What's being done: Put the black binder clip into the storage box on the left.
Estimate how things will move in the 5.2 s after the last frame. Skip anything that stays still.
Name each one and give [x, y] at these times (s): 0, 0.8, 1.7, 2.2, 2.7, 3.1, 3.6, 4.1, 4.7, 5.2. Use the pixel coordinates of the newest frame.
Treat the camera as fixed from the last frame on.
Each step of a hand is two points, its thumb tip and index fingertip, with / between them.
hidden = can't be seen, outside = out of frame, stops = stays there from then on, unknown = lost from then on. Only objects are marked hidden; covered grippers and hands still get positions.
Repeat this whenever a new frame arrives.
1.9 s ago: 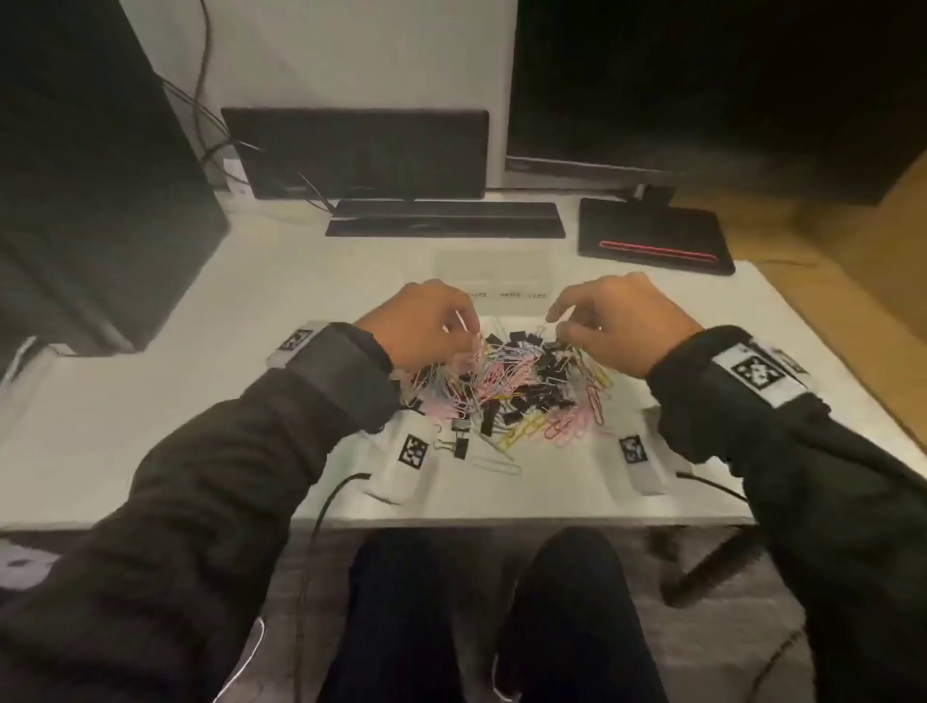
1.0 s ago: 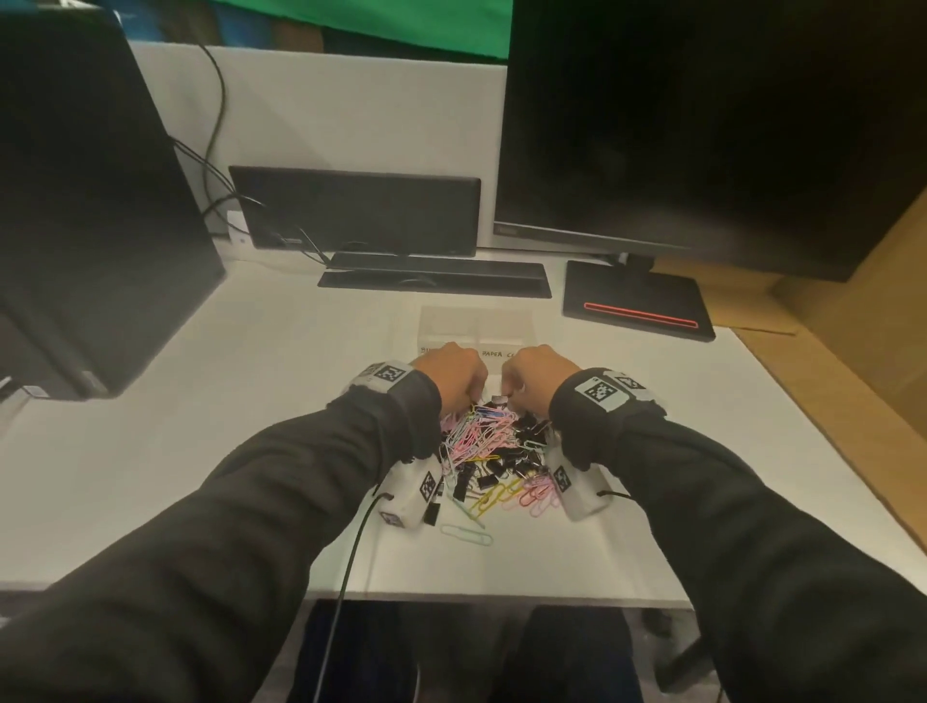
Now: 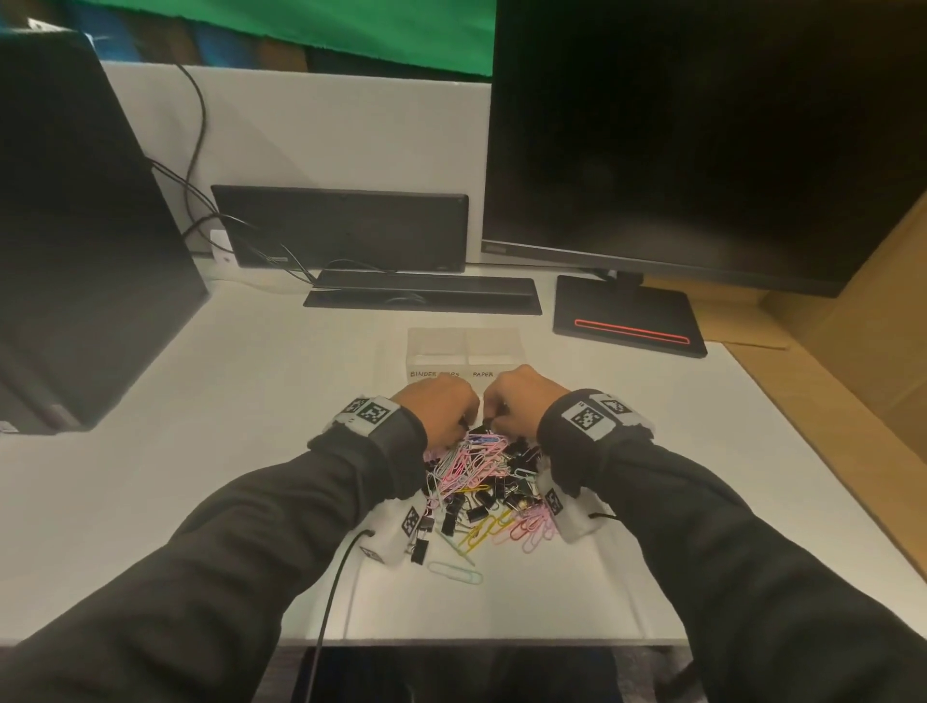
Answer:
black binder clip: hidden hidden [348, 446] [363, 394] [443, 341] [440, 348] [437, 356] [434, 364] hidden hidden
black binder clip: hidden hidden hidden hidden [465, 429] [464, 428] [461, 391] [458, 358] stops
left hand: [460, 427]/[471, 422] [352, 390]/[345, 402] [349, 462]/[348, 450] [353, 402]/[355, 389] [445, 326]/[438, 344] [444, 322]/[460, 327] [363, 366]/[378, 363] [345, 509]/[343, 482] [363, 508]/[367, 491] [419, 503]/[408, 521]
right hand: [497, 420]/[490, 419] [474, 413]/[478, 419] [459, 423]/[475, 415] [481, 429]/[481, 426] [497, 400]/[488, 400] [474, 428]/[479, 417] [470, 381]/[472, 386] [442, 329]/[437, 329] [499, 527]/[493, 498] [511, 504]/[481, 469]

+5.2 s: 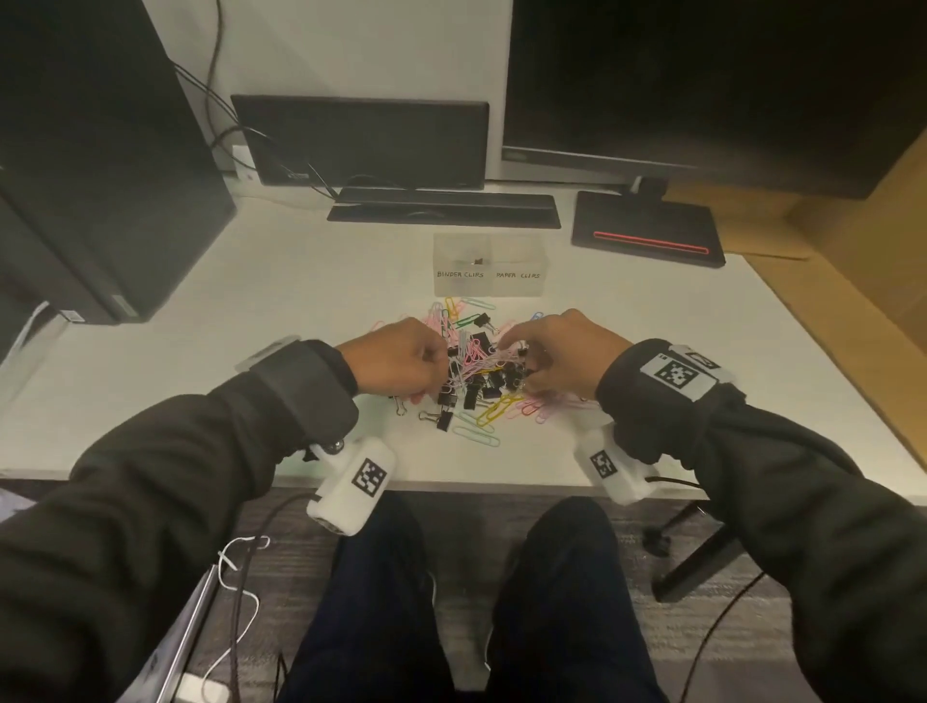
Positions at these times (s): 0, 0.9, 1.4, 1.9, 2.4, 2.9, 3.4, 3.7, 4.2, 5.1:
black binder clip: hidden [421, 380] [409, 359] [423, 242] hidden hidden hidden hidden hidden hidden
black binder clip: hidden hidden hidden hidden hidden [487, 345] [487, 342] [489, 331] [486, 329] [483, 251]
black binder clip: hidden hidden hidden hidden hidden hidden hidden hidden [554, 321] [531, 247]
left hand: [444, 374]/[434, 390] [427, 400]/[432, 405] [421, 372]/[420, 385] [425, 236]/[428, 237] [470, 243]/[475, 243] [482, 330]/[496, 325] [484, 336]/[496, 334] [486, 344]/[493, 341] [479, 323]/[489, 320] [479, 262]/[483, 260]
right hand: [527, 380]/[500, 352] [537, 347]/[531, 353] [534, 307]/[529, 315] [481, 227]/[471, 230] [542, 275]/[530, 271] [527, 379]/[531, 365] [551, 347]/[542, 340] [581, 302]/[579, 291] [559, 326]/[549, 315] [531, 251]/[523, 243]

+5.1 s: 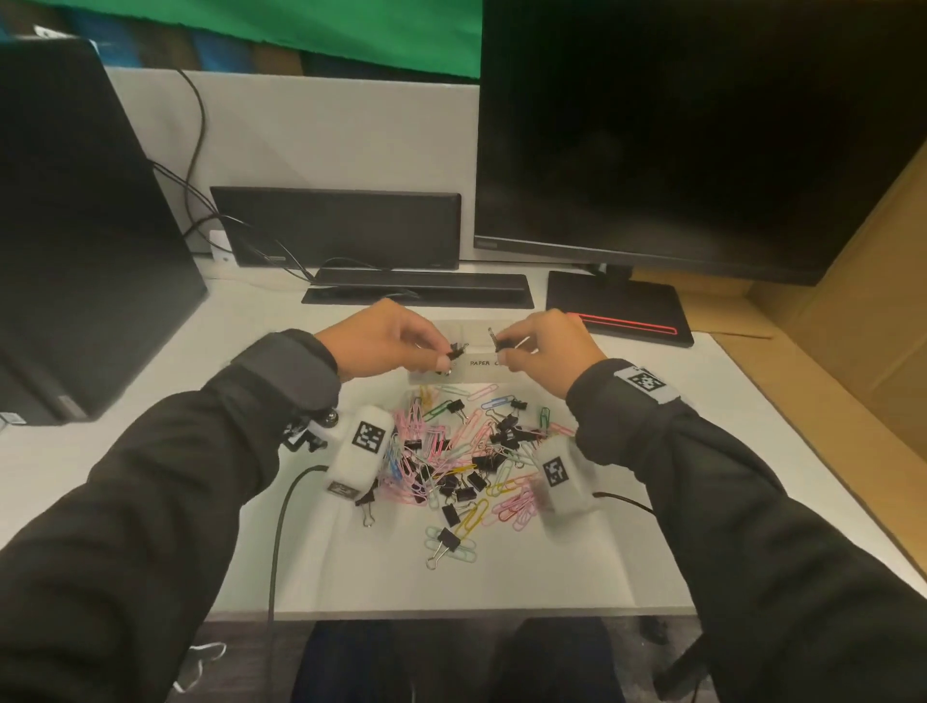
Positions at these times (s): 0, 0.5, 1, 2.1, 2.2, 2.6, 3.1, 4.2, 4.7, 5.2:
black binder clip: [455, 351] [432, 307] [414, 348] hidden hidden hidden hidden hidden hidden hidden
black binder clip: [503, 344] [510, 335] [454, 322] hidden hidden hidden hidden hidden hidden hidden
black binder clip: hidden hidden hidden [346, 452] [335, 432] hidden hidden hidden hidden hidden
black binder clip: hidden hidden hidden [383, 429] [383, 429] [380, 430] [391, 403] [450, 331] hidden hidden
left hand: [451, 362]/[454, 359] [434, 322]/[434, 317] [399, 326]/[418, 325] [338, 451]/[355, 435] [329, 431]/[346, 428] [320, 415]/[304, 425] [357, 483]/[338, 458] [360, 369]/[335, 355] [460, 337]/[445, 336] [500, 407]/[515, 405]
right hand: [503, 348]/[496, 338] [507, 341]/[502, 333] [455, 325]/[451, 323] [436, 389]/[432, 390] [408, 397]/[409, 400] [398, 418]/[376, 417] [404, 384]/[387, 389] [458, 308]/[451, 313] [525, 349]/[515, 350] [530, 404]/[515, 403]

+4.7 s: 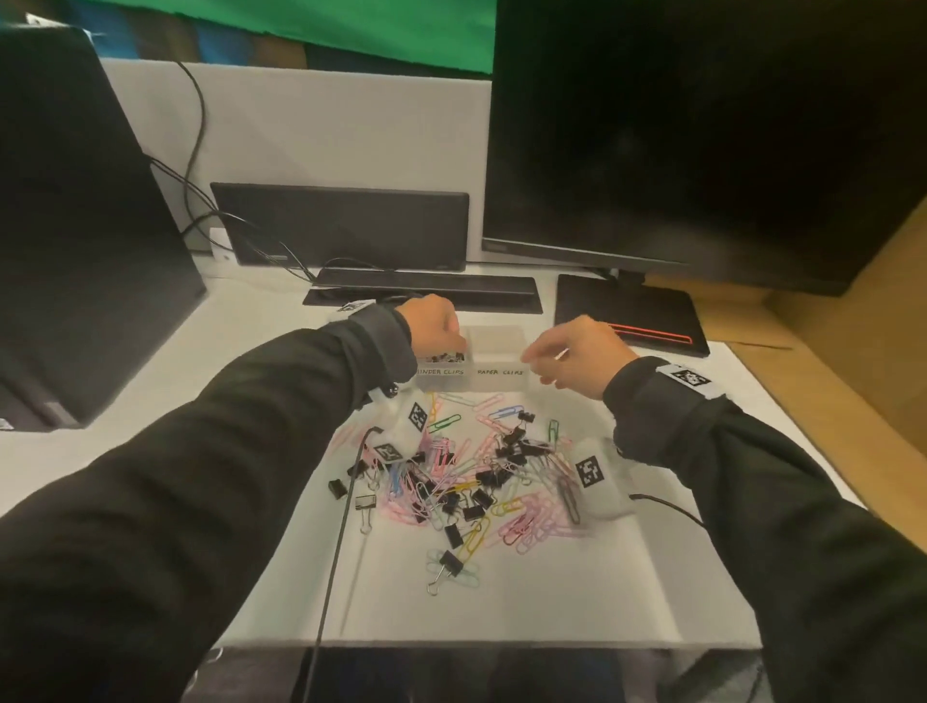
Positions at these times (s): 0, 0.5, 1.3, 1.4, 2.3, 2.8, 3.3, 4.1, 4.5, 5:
black binder clip: hidden hidden hidden hidden [483, 404] [420, 353] hidden hidden hidden hidden
black binder clip: hidden hidden hidden hidden hidden [536, 394] [533, 375] [438, 311] hidden hidden
left hand: [465, 344]/[449, 342] [507, 419]/[522, 417] [496, 393]/[511, 395] [484, 385]/[498, 399] [491, 390]/[489, 406] [425, 329]/[426, 339] [441, 325]/[451, 335] [423, 294]/[434, 315] [408, 334]/[414, 339] [349, 486]/[346, 458]
right hand: [533, 358]/[523, 358] [538, 415]/[522, 414] [539, 438]/[537, 438] [540, 434]/[541, 438] [530, 448]/[526, 438] [535, 394]/[530, 386] [539, 380]/[533, 369] [440, 321]/[439, 314] [457, 340]/[451, 327] [384, 437]/[372, 424]

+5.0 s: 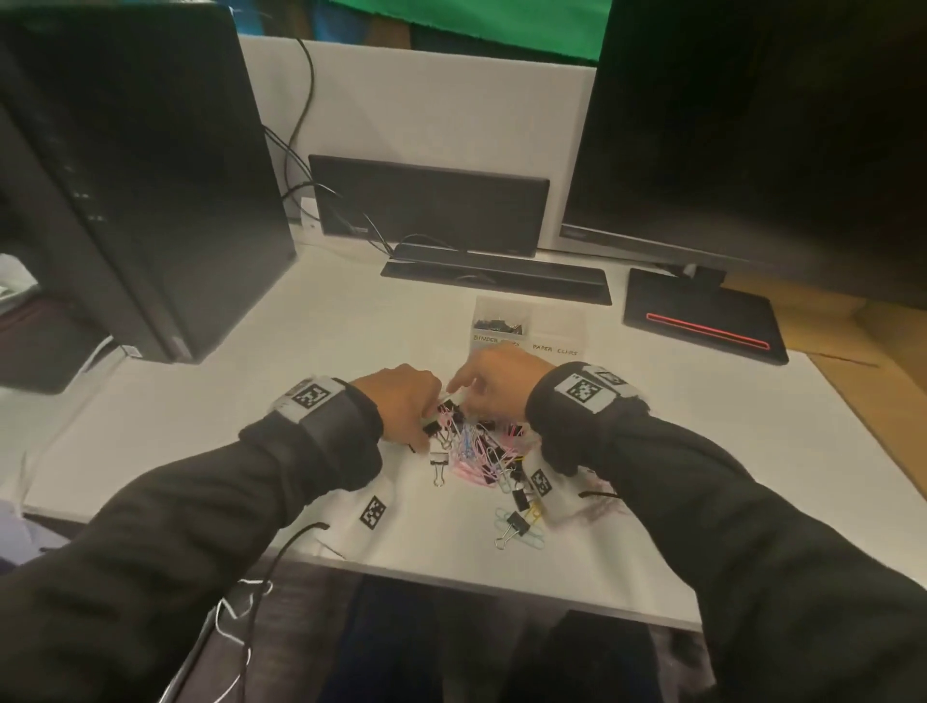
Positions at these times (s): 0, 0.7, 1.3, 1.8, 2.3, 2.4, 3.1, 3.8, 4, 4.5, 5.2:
black binder clip: hidden hidden [497, 385] [522, 387] [524, 404] [524, 404] hidden hidden hidden hidden hidden
black binder clip: hidden hidden hidden hidden hidden hidden hidden [557, 458] [555, 453] [581, 395] [525, 303]
left hand: [426, 442]/[425, 417] [436, 388]/[442, 405] [452, 428]/[439, 424] [439, 419]/[443, 420] [428, 414]/[431, 407] [420, 397]/[440, 393] [453, 462]/[442, 450] [455, 434]/[456, 442] [469, 422]/[464, 430] [496, 343]/[487, 350] [508, 275]/[508, 280]
right hand: [462, 401]/[450, 389] [516, 405]/[500, 394] [505, 385]/[512, 395] [523, 387]/[538, 399] [539, 401]/[552, 406] [540, 394]/[549, 394] [530, 375]/[535, 376] [565, 455]/[539, 443] [565, 459]/[544, 444] [587, 394]/[582, 400] [533, 298]/[527, 301]

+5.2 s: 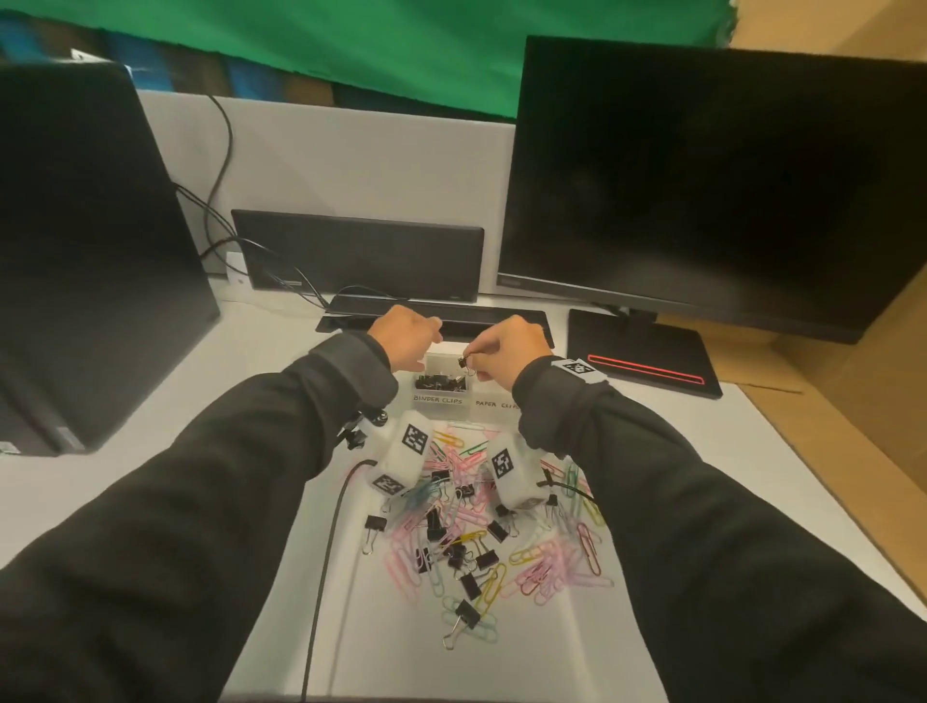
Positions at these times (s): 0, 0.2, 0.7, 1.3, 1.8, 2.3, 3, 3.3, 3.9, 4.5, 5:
black binder clip: [463, 361] [442, 365] hidden hidden hidden hidden hidden hidden hidden hidden hidden
black binder clip: hidden hidden hidden hidden [539, 488] [532, 492] [597, 430] [571, 433] [559, 451] [483, 356] hidden
black binder clip: hidden hidden hidden hidden hidden hidden [403, 480] [403, 480] [393, 468] [373, 399] hidden
left hand: [444, 332]/[445, 336] [411, 334]/[421, 335] [387, 540]/[383, 495] [384, 482]/[389, 481] [413, 478]/[404, 477] [409, 476]/[401, 472] [374, 448]/[384, 452] [397, 424]/[386, 443] [415, 489]/[401, 479] [388, 394]/[373, 395] [444, 356]/[451, 364]
right hand: [471, 355]/[466, 358] [448, 354]/[442, 355] [544, 408]/[519, 395] [541, 494]/[536, 483] [555, 492]/[535, 477] [544, 490]/[520, 483] [603, 438]/[578, 419] [548, 443]/[538, 436] [538, 476]/[540, 467] [467, 367]/[473, 372] [473, 375]/[457, 355]

